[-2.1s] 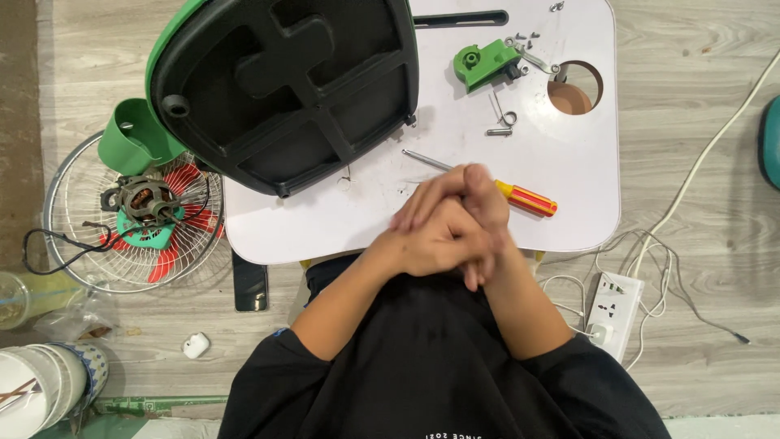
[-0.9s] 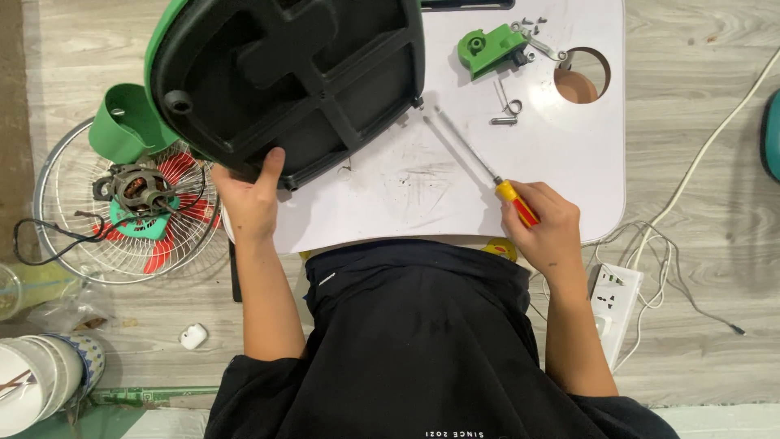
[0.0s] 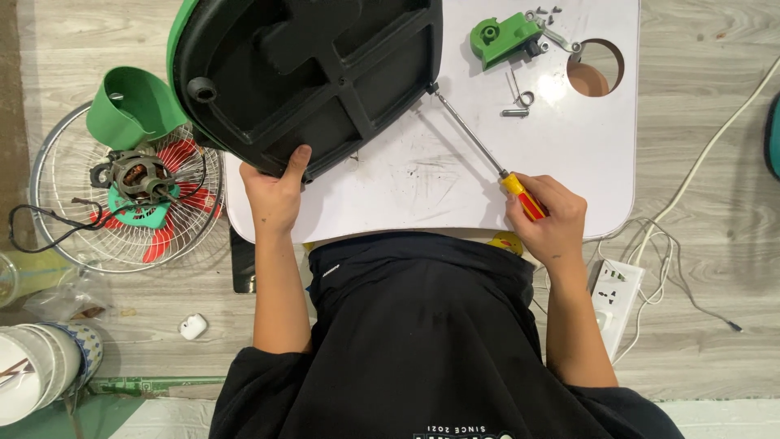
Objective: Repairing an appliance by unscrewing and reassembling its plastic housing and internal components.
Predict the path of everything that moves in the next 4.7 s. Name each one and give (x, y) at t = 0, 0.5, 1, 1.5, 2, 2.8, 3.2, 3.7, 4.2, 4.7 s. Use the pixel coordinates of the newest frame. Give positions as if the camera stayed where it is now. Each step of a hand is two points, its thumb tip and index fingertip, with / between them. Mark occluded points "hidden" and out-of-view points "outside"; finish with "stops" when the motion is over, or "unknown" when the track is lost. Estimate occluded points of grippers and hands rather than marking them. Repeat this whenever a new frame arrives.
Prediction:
red and yellow screwdriver: (495, 165) (493, 162) (496, 158) (504, 149) (503, 146) (503, 144) (497, 144) (498, 139) (503, 132) (492, 133)
left hand: (305, 141)/(298, 145) (307, 144)/(302, 159) (315, 144)/(309, 156) (325, 157)/(303, 140) (325, 156)/(304, 138) (326, 160)/(294, 133) (325, 160)/(290, 135) (325, 161)/(304, 131) stops
right hand: (507, 190)/(512, 177) (503, 192)/(513, 176) (513, 187)/(523, 167) (528, 183)/(540, 168) (525, 182)/(547, 174) (521, 176)/(545, 170) (514, 185)/(542, 167) (521, 169)/(526, 166) (525, 167)/(543, 153) (513, 171)/(533, 154)

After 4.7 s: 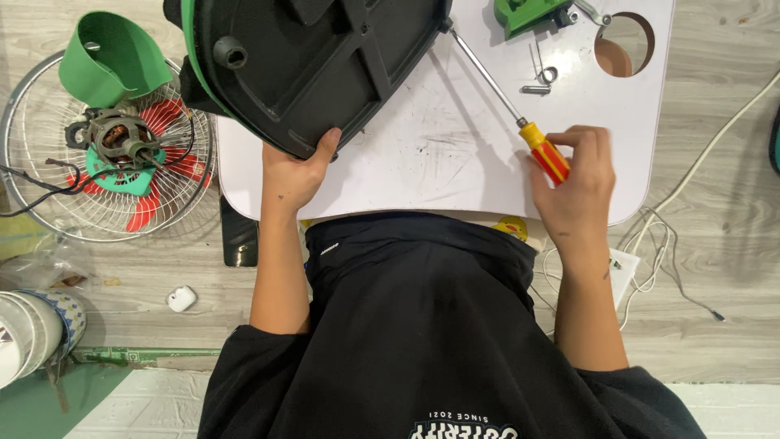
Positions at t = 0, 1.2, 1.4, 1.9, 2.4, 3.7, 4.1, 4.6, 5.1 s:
left hand: (330, 131)/(311, 101) (328, 134)/(312, 103) (330, 135)/(313, 103) (330, 131)/(315, 103) (332, 131)/(317, 104) (329, 136)/(319, 112) stops
right hand: (531, 154)/(556, 136) (538, 152)/(554, 136) (538, 148)/(549, 140) (532, 155)/(549, 138) (545, 151)/(545, 125) (530, 167)/(550, 127) (532, 152)/(541, 129) (534, 157)/(556, 132) (541, 145)/(545, 121)

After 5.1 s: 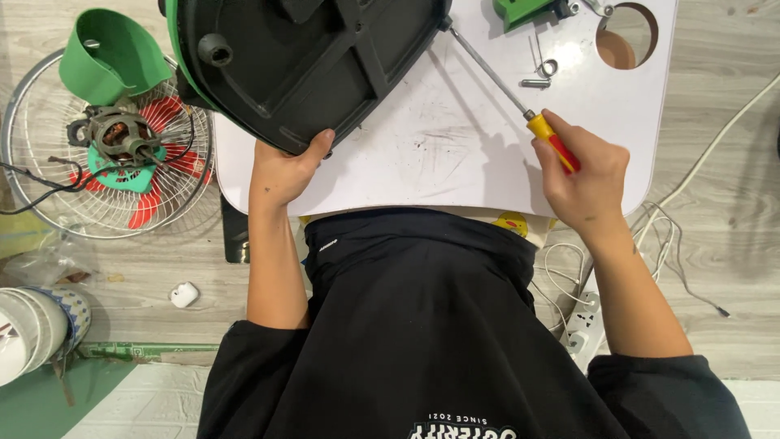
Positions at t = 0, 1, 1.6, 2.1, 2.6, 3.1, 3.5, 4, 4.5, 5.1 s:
black and green plastic fan base: (311, 26) (327, 33) (325, 35) (322, 34) (330, 26) (323, 22) stops
red and yellow screwdriver: (519, 105) (496, 125) (498, 130) (498, 130) (498, 130) (520, 134) (537, 127) stops
left hand: (328, 139)/(318, 112) (331, 138)/(317, 111) (332, 137)/(326, 139) (330, 135)/(321, 132) (329, 134)/(316, 118) (331, 132)/(312, 123) (330, 134)/(306, 111) (328, 132)/(303, 100) stops
right hand: (539, 141)/(543, 117) (486, 112)/(497, 84) (452, 51)/(458, 39) (454, 56)/(463, 46) (486, 106)/(500, 79) (550, 165)/(557, 145) (564, 166)/(572, 147) (562, 164)/(572, 146) (561, 166)/(572, 147) (562, 165)/(580, 149)

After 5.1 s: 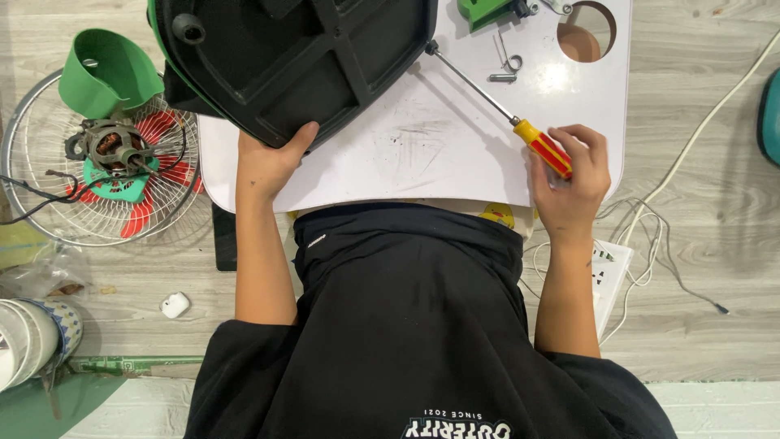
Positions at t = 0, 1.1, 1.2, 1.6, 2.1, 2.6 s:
black and green plastic fan base: (296, 22) (300, 46) stops
red and yellow screwdriver: (506, 115) (496, 114) (497, 117) (497, 111) (495, 110) (487, 107)
left hand: (312, 128)/(283, 99) (311, 122)/(295, 91) (313, 122)/(293, 91) (310, 118)/(289, 96) (303, 96)/(283, 85) (271, 116)/(259, 92)
right hand: (534, 148)/(550, 131) (533, 143)/(510, 148) (523, 150)/(520, 134) (524, 158)/(528, 129) (522, 151)/(522, 119) (498, 163)/(504, 119)

